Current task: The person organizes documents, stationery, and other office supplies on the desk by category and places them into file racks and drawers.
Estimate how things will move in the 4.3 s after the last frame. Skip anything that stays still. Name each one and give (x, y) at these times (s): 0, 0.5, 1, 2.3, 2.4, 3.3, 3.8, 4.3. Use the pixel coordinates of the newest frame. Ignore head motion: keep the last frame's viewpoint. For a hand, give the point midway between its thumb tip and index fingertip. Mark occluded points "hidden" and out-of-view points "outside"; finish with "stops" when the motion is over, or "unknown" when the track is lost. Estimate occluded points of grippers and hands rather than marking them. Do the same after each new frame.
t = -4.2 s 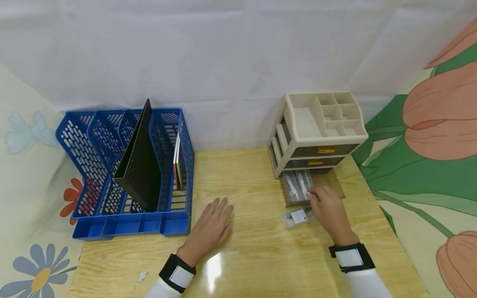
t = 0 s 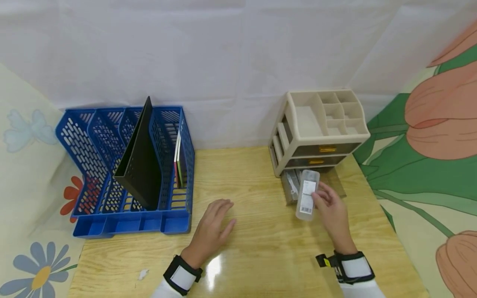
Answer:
clear plastic case with barcode label: (308, 195) (324, 191) (323, 187) (318, 181) stops
left hand: (244, 213) (235, 214) (232, 216) (231, 218) (231, 218) (226, 214) (226, 213) unknown
right hand: (326, 188) (338, 180) (336, 176) (333, 174) (333, 175) (346, 190) (335, 203) unknown

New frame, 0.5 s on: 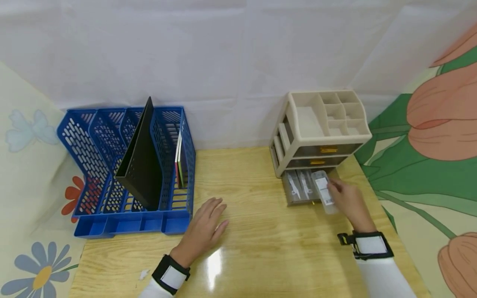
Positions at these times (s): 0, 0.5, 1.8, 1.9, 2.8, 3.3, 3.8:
clear plastic case with barcode label: (325, 192) (324, 187) (319, 182) stops
right hand: (339, 181) (337, 176) (335, 175) (334, 176) (347, 191) (336, 203) unknown

